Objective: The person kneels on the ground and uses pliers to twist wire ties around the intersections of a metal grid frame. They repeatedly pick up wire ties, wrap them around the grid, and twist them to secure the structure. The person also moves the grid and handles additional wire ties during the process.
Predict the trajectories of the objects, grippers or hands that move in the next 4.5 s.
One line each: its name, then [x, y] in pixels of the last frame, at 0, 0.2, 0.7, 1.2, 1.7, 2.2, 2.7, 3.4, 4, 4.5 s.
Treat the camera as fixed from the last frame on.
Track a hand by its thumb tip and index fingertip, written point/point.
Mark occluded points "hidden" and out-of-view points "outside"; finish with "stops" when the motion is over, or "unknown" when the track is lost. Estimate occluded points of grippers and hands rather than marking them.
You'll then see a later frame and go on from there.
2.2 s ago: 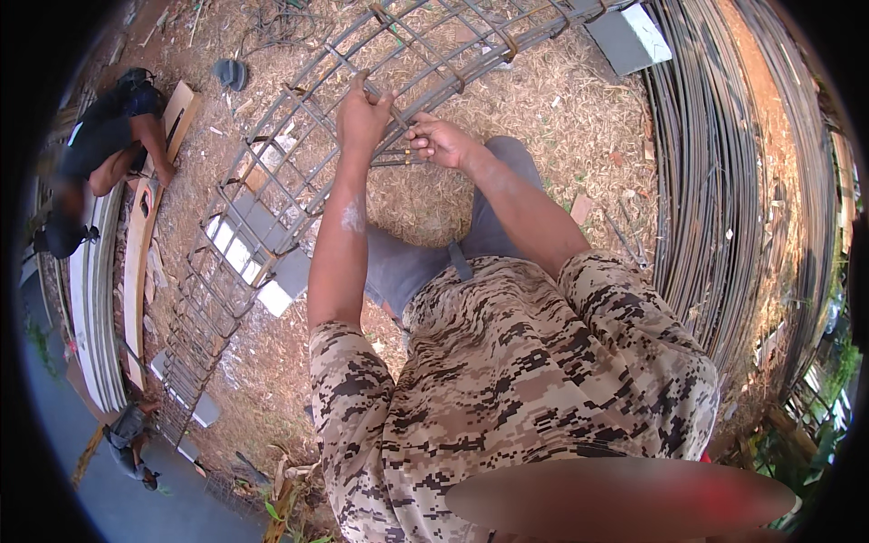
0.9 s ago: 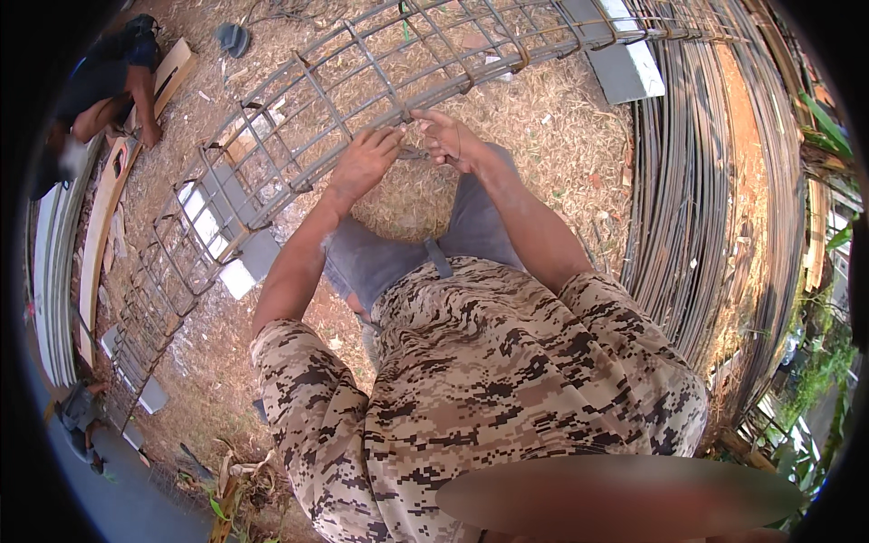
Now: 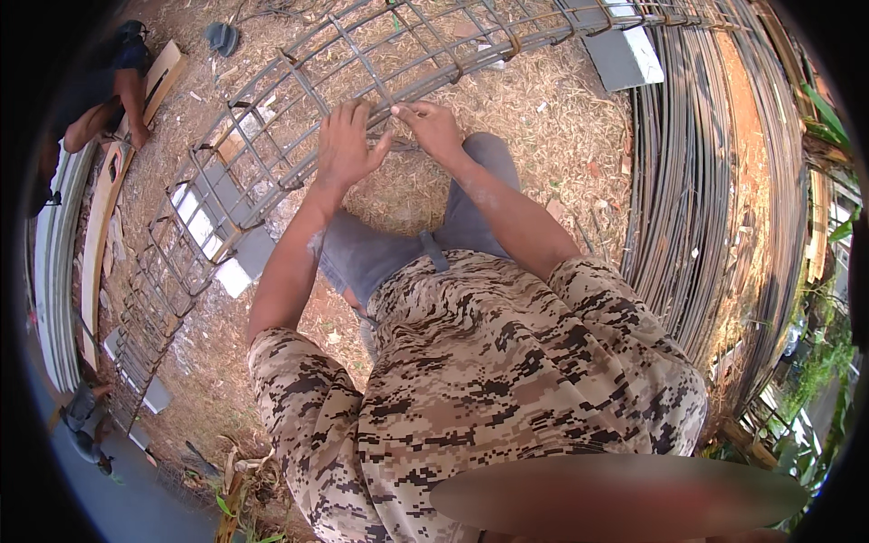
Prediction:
long pliers with yellow bands: [403, 147] [403, 147] [403, 147] [403, 147] [403, 147] [403, 147] [403, 147] [403, 147] [391, 119] [512, 101]
thin wire tie: [387, 113] [383, 112] [375, 123] [384, 112] [419, 109] [417, 98] [433, 101] [424, 98] [426, 113] [412, 100]
left hand: [386, 134]/[381, 111] [385, 124]/[368, 102] [367, 108]/[372, 120] [385, 82]/[388, 91] [413, 110]/[407, 86] [431, 121]/[419, 103] [432, 96]/[447, 99] [425, 90]/[412, 104] [367, 216]/[374, 228] [402, 107]/[415, 121]
right hand: [395, 111]/[401, 108] [393, 117]/[399, 117] [386, 124]/[391, 120] [402, 117]/[402, 113] [438, 125]/[435, 120] [393, 151]/[420, 108] [353, 150]/[385, 141] [455, 169]/[433, 177] [434, 145]/[437, 137] [557, 51]/[547, 56]

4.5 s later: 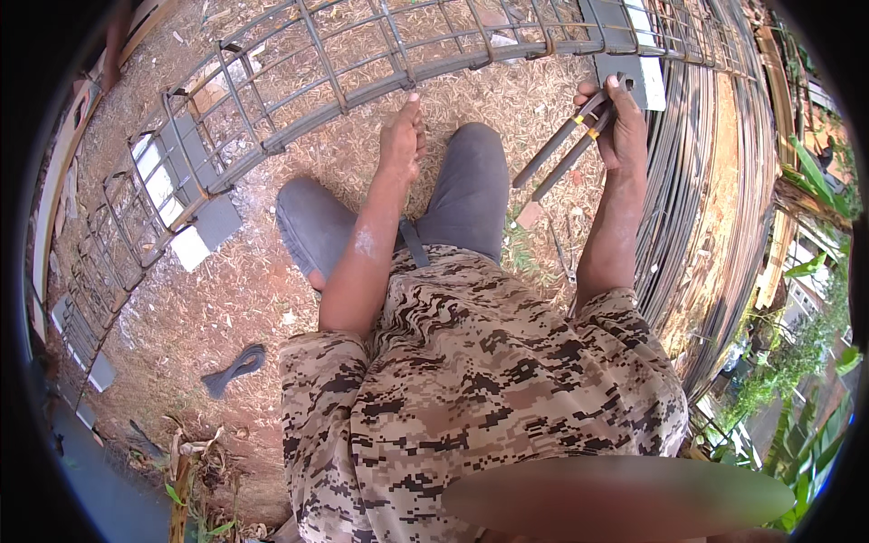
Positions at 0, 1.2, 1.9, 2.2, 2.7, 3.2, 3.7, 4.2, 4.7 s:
long pliers with yellow bands: [572, 138] [496, 126] [516, 98] [506, 79] [494, 36] [539, 87] [528, 93] [514, 114] [475, 136]
thin wire tie: [411, 86] [461, 73] [447, 70] [441, 72] [453, 73] [454, 73] [449, 68] [443, 73] [416, 77]
left hand: [412, 97]/[422, 116] [436, 83]/[454, 106] [465, 65]/[468, 66] [468, 53]/[490, 53] [459, 34]/[475, 32] [473, 49]/[494, 51] [476, 66]/[489, 64] [476, 68]/[484, 82] [448, 70]/[460, 93]
right hand: [608, 83]/[592, 84] [492, 112]/[478, 116] [545, 155]/[586, 75] [520, 131]/[502, 58] outside [621, 84]/[593, 83] [531, 117]/[554, 100] [508, 145]/[526, 140] [470, 159]/[466, 183]

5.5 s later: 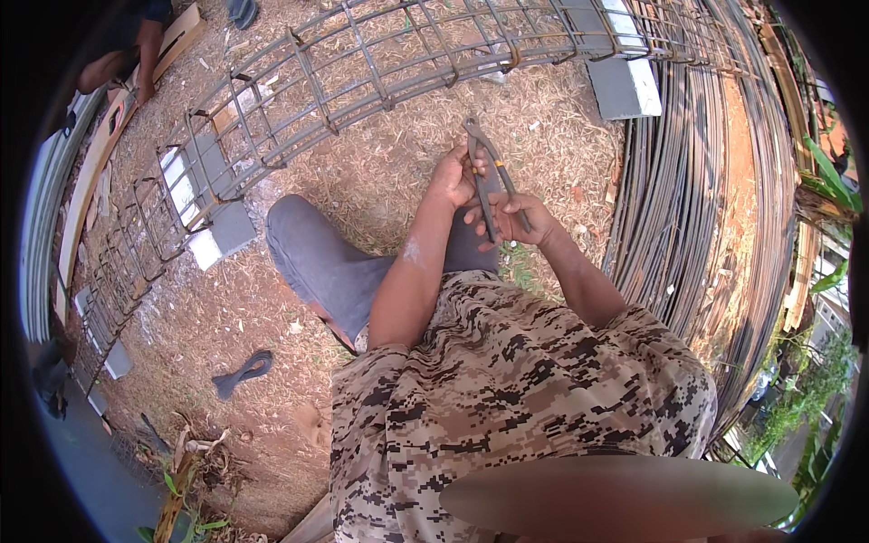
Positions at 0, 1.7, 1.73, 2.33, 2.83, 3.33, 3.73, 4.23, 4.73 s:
long pliers with yellow bands: [489, 174] [549, 176] stops
thin wire tie: hidden [466, 158] [468, 159] [470, 162] [502, 185] [484, 158] [452, 168] [476, 113] [451, 69]
left hand: [462, 139]/[479, 144] [455, 138]/[452, 140] [455, 137]/[452, 139] [456, 138]/[461, 138] [496, 154]/[498, 146] [479, 131]/[479, 129] [441, 126]/[449, 131] [450, 99]/[444, 101] [457, 46]/[446, 50]
right hand: [508, 204]/[470, 208] [477, 186]/[475, 171] [478, 183]/[476, 168] [484, 178]/[473, 174] [516, 197]/[494, 196] [493, 185]/[494, 170] [461, 186]/[456, 181] [494, 138]/[491, 125] [455, 88]/[449, 80]

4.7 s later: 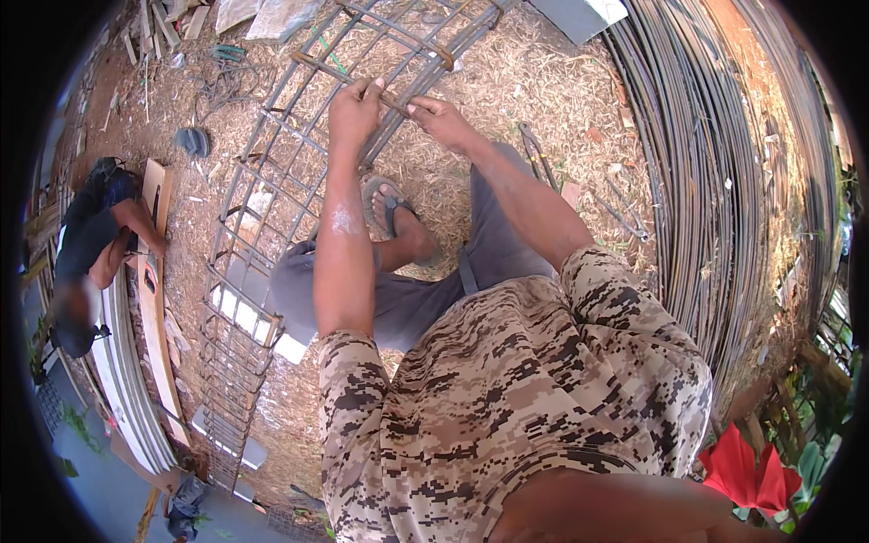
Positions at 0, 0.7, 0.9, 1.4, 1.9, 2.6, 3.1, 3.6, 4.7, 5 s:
thin wire tie: [395, 99] [413, 112] [407, 114] [398, 113] [395, 114] [398, 104] [409, 107] [409, 98] [413, 98] [425, 95]
left hand: [382, 81]/[379, 87] [420, 130]/[419, 120] [409, 152]/[415, 138] [401, 123]/[376, 113] [380, 106]/[392, 115] [380, 102]/[380, 108] [418, 117]/[402, 94] [410, 112]/[403, 93] [404, 94]/[401, 93] [416, 95]/[414, 90]
right hand: [410, 111]/[404, 106] [411, 107]/[407, 106] [402, 107]/[407, 109] [405, 110]/[410, 108] [401, 115]/[407, 113] [418, 101]/[418, 109] [414, 106]/[413, 113] [415, 88]/[414, 105] [405, 106]/[403, 111] [399, 101]/[400, 105]

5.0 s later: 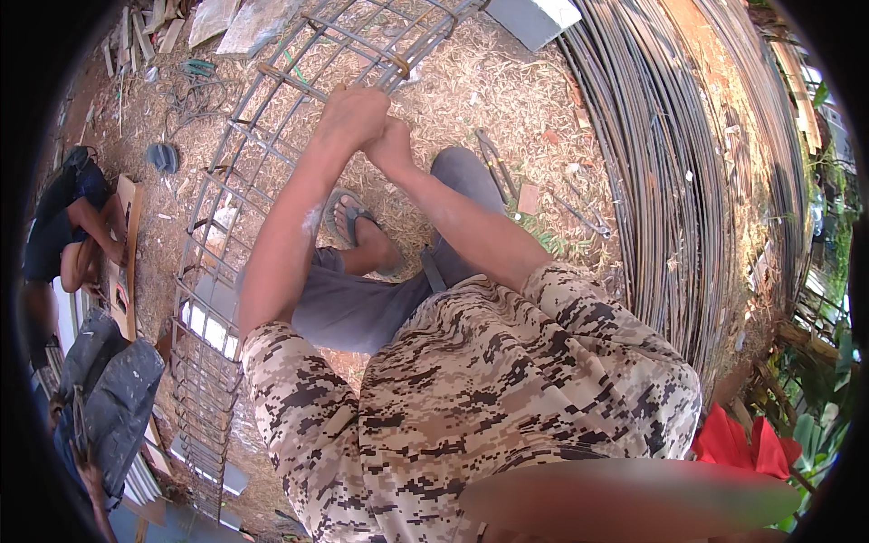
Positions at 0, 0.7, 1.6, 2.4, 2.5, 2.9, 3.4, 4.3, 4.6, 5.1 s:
long pliers with yellow bands: [493, 163] [498, 150] [430, 89] [433, 117] [441, 114] [413, 127] [423, 123] [433, 115] stops
thin wire tie: [384, 114] [368, 112] [393, 92] [387, 87] [388, 88] [391, 95] [380, 94] [387, 89] [386, 85] [383, 83]
left hand: [375, 115]/[373, 110] [361, 132]/[377, 145] [399, 103]/[413, 102] [422, 72]/[441, 84] [428, 77]/[439, 88] [422, 103]/[430, 116] [414, 90]/[441, 97] [425, 82]/[453, 80] stops
right hand: [359, 121]/[360, 124] [499, 166]/[515, 158] [470, 91]/[432, 74] [455, 113]/[438, 122] [458, 123]/[455, 132] [439, 161]/[440, 152] [458, 132]/[452, 152] [472, 122]/[456, 119] [472, 119]/[456, 118] [472, 113]/[458, 115]

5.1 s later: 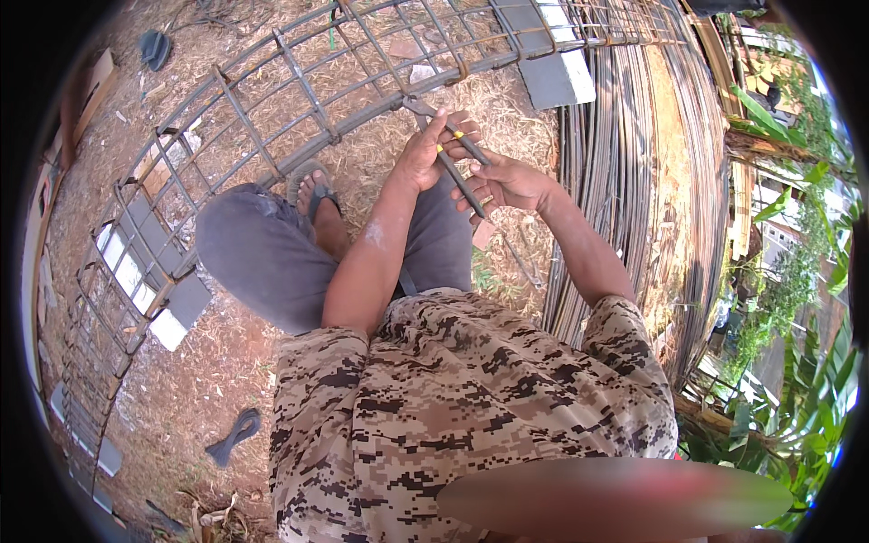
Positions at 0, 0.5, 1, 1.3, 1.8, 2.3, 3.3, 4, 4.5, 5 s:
long pliers with yellow bands: [451, 149] [474, 142] [444, 139] [456, 138] [444, 147] [466, 141] hidden hidden hidden hidden
bundle of dark tie wires: [234, 436] [234, 436] [234, 436] [234, 436] [234, 436] [234, 436] [236, 442] [241, 431] [260, 440] [254, 398]
left hand: [443, 108]/[465, 115] [448, 103]/[460, 115] [437, 109]/[442, 122] [448, 105]/[454, 121] [449, 112]/[441, 128] [467, 113]/[459, 133] [254, 416]/[254, 421] [248, 396]/[260, 409] [278, 438]/[279, 437] [269, 379]/[274, 370]
right hand: [475, 163]/[456, 157] [486, 151]/[478, 164] [456, 173]/[466, 171] [463, 179]/[475, 184] [456, 182]/[465, 187] [474, 174]/[474, 180] [481, 143]/[484, 137] [398, 200]/[395, 188] [280, 334]/[276, 331] [276, 370]/[275, 367]

